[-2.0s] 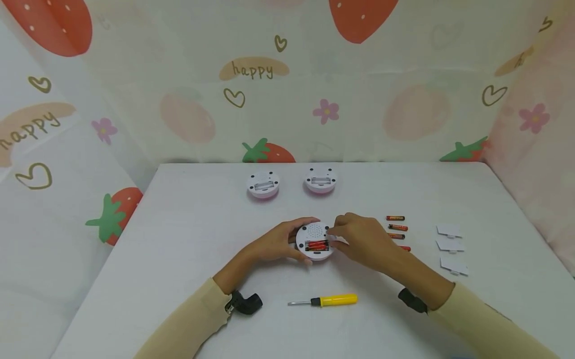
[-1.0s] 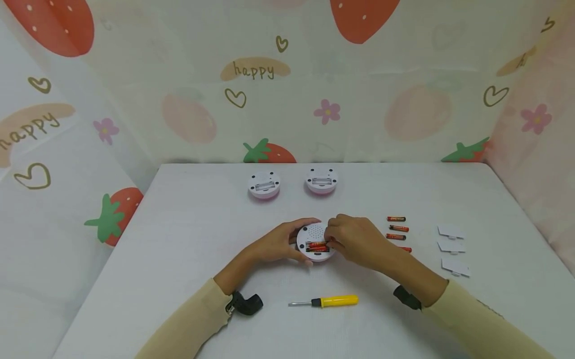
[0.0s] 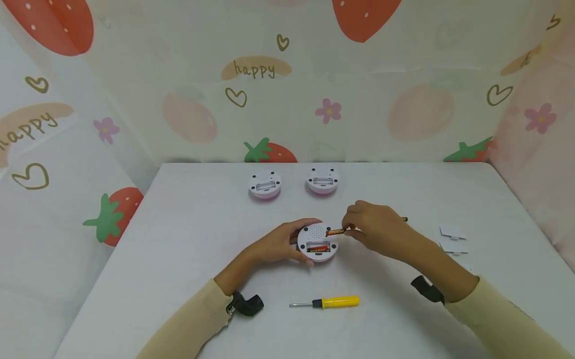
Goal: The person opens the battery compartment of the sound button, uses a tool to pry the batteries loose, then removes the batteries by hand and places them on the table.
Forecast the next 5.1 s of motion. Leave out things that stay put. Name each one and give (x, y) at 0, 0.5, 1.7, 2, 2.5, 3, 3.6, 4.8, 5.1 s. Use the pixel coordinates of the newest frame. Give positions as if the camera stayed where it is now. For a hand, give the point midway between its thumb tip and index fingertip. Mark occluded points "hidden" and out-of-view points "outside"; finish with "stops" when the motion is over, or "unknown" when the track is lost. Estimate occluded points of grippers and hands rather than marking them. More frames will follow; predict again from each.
red and black battery: (335, 232) (376, 204) (394, 203) stops
red and black battery: (318, 249) (318, 249) (318, 249) (318, 249) (318, 249) (318, 249) (317, 249) (348, 222) (370, 211)
right hand: (338, 231) (376, 208) (390, 203) (390, 203) (369, 205) (331, 233) (319, 245) (350, 224) (371, 215)

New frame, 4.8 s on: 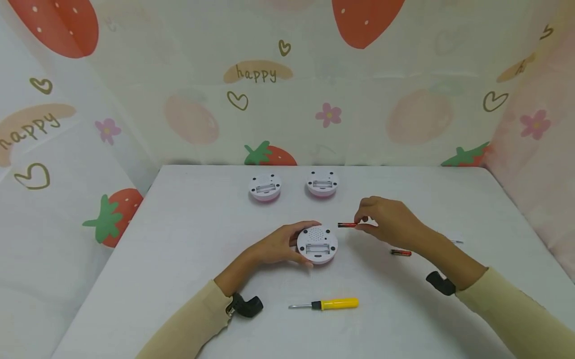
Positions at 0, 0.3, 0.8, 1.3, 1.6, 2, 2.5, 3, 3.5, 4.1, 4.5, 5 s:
round white sound button: (317, 244) (317, 244) (317, 244) (317, 244) (318, 245) (317, 245) (318, 244) (318, 241) (321, 238) (349, 208) (369, 187) (378, 181)
red and black battery: (348, 224) (369, 214) (393, 209) (394, 215) stops
left hand: (312, 239) (312, 239) (311, 240) (312, 239) (312, 239) (312, 239) (311, 238) (309, 236) (312, 233) (337, 207) (353, 188) (362, 179)
right hand: (349, 226) (370, 218) (391, 212) (391, 214) (390, 213) (389, 209) (351, 222) (326, 241) (327, 237) (354, 210) (369, 192) (376, 183)

